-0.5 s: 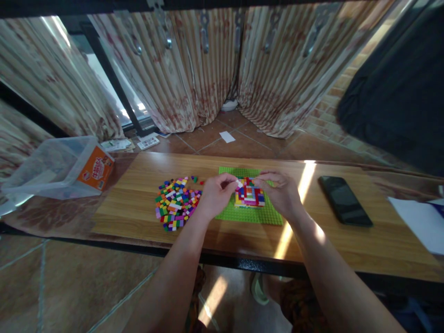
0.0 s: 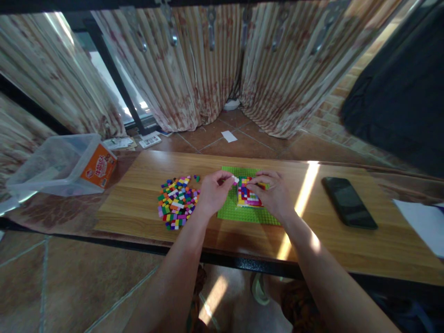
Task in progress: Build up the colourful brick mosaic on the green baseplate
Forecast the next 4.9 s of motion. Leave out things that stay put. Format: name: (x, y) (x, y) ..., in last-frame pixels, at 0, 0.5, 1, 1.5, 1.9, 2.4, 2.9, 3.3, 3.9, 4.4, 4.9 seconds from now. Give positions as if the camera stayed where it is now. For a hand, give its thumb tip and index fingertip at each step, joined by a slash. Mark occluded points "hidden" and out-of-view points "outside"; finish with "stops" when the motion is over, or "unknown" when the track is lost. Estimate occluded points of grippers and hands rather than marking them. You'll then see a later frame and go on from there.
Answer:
small white brick: (235, 179) (237, 181) (242, 182) (247, 181) (247, 182) (236, 174) (236, 175) (238, 179) (245, 180) (249, 180) (245, 177)
left hand: (235, 180)/(236, 181) (236, 182)/(237, 183) (241, 186)/(242, 183) (251, 185)/(248, 188) (247, 184)/(247, 187) (239, 174)/(237, 180) (238, 176)/(236, 181) (240, 179)/(238, 183) (246, 183)/(245, 185) (252, 181)/(250, 186) (247, 178)/(246, 183)
right hand: (248, 184)/(248, 185) (245, 184)/(250, 180) (254, 178)/(251, 177) (250, 181)/(247, 183) (248, 184)/(247, 189) (258, 181)/(256, 183) (251, 183)/(252, 183) (248, 184)/(253, 181) (260, 175)/(256, 177) (250, 180)/(248, 184) (261, 180)/(259, 182)

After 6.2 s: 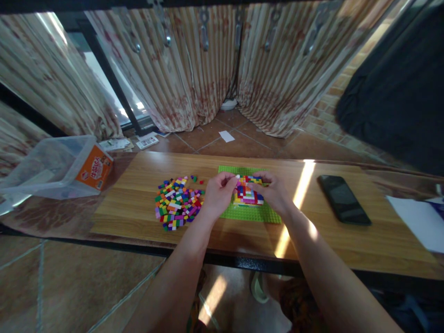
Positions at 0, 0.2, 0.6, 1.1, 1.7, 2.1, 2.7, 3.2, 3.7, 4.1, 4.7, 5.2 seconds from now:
small white brick: (237, 177) (239, 178) (242, 180) (247, 181) (255, 184) (252, 184) (249, 184) (249, 184) (249, 184) (249, 184) (249, 184) hidden
small pink brick: hidden hidden hidden (246, 182) (238, 179) (238, 180) (239, 180) (241, 181) (245, 179) (263, 181) (256, 185) hidden
left hand: (238, 178)/(238, 182) (240, 180)/(239, 184) (243, 183)/(242, 184) (249, 185)/(248, 188) (238, 178)/(237, 181) (238, 179)/(237, 182) (237, 179)/(237, 182) (241, 181)/(240, 183) (247, 182)/(247, 182) (234, 180)/(236, 177) (234, 185)/(236, 182) (230, 185)/(232, 182)
right hand: (247, 183)/(251, 177) (247, 182)/(250, 178) (254, 177)/(251, 177) (249, 182)/(247, 184) (258, 182)/(254, 185) (255, 180)/(252, 185) (253, 177)/(254, 177) (251, 178)/(252, 180) (247, 181)/(243, 183) (266, 181)/(263, 184) (254, 183)/(261, 179) (253, 184)/(259, 180)

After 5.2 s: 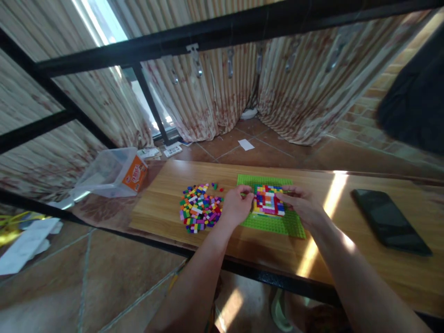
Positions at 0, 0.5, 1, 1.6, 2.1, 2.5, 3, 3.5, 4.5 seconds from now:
small dark green brick: (215, 186) hidden hidden (263, 189) (273, 194) (261, 187) (254, 191) (255, 192) (272, 192)
left hand: (250, 193)/(252, 190) (217, 188)/(217, 186) (215, 191)/(218, 188) (256, 193)/(258, 185) (267, 195)/(265, 188) (255, 190)/(259, 184) (248, 193)/(253, 188) (248, 193)/(254, 189) (265, 195)/(270, 192)
right hand: (274, 193)/(281, 189) (283, 191)/(283, 189) (288, 189)/(286, 190) (273, 190)/(268, 186) (269, 195)/(267, 197) (285, 188)/(278, 181) (289, 189)/(286, 188) (283, 198)/(282, 196) (283, 196)/(283, 195)

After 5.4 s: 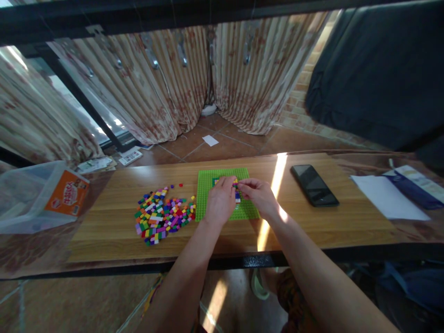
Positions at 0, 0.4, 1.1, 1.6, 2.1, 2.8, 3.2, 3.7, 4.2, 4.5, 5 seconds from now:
small yellow brick: (192, 198) (192, 198) hidden hidden (227, 185) (225, 188) hidden hidden hidden hidden hidden
small green brick: hidden hidden hidden hidden hidden hidden (194, 207) (194, 207) (194, 207) (198, 202) (206, 195)
left hand: (231, 188)/(237, 180) (232, 188)/(237, 180) (195, 191)/(196, 187) (197, 192)/(200, 193) (228, 189)/(229, 187) (223, 190)/(228, 189) (227, 193)/(232, 190) (227, 194)/(233, 191) (227, 194)/(233, 192) (201, 197)/(204, 194) (188, 208)/(196, 207)
right hand: (236, 184)/(237, 186) (234, 184)/(236, 185) (237, 182)/(238, 185) (240, 180)/(240, 182) (231, 185)/(228, 183) (231, 186)/(228, 188) (233, 185)/(231, 187) (233, 186)/(234, 186) (232, 186)/(233, 186) (237, 182)/(238, 183) (240, 181)/(239, 182)

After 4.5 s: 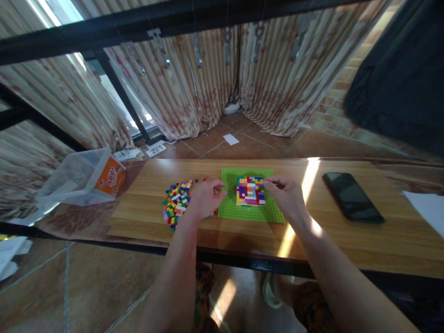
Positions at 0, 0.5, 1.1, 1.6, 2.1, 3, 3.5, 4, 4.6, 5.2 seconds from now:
small green brick: (221, 198) (230, 191) (242, 183) (260, 184) (258, 185) hidden hidden hidden hidden hidden
small yellow brick: hidden hidden hidden (216, 202) (216, 202) (216, 202) (216, 202) (216, 202) (216, 202) (223, 195)
left hand: (225, 192)/(227, 190) (211, 202)/(217, 202) (235, 186)/(243, 184) (257, 187)/(259, 189) (255, 186)/(256, 188) (252, 188)/(255, 183) (252, 188)/(255, 184) (253, 189)/(256, 185) (213, 205)/(218, 200) (214, 198)/(219, 198)

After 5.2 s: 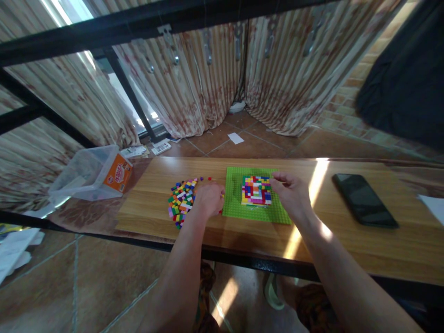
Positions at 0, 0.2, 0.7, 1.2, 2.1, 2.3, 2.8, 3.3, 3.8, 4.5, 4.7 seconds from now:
small yellow brick: (228, 193) (231, 191) (237, 185) (253, 184) (247, 183) (248, 184) (248, 186) (250, 186) stops
left hand: (218, 196)/(223, 196) (218, 195)/(223, 195) (237, 189)/(237, 189) (257, 188)/(258, 187) (249, 185)/(250, 184) (249, 186)/(250, 185) (249, 188)/(250, 186) (250, 189)/(252, 187) (250, 185)/(254, 185) (255, 187)/(259, 186) (249, 188)/(256, 186)
right hand: (270, 179)/(270, 176) (270, 179)/(269, 176) (264, 180)/(261, 177) (255, 186)/(250, 184) (275, 187)/(268, 186) (273, 188)/(269, 189) (270, 189)/(266, 190) (267, 189)/(267, 187) (269, 185)/(268, 183) (261, 186)/(256, 188) (271, 182)/(267, 184)

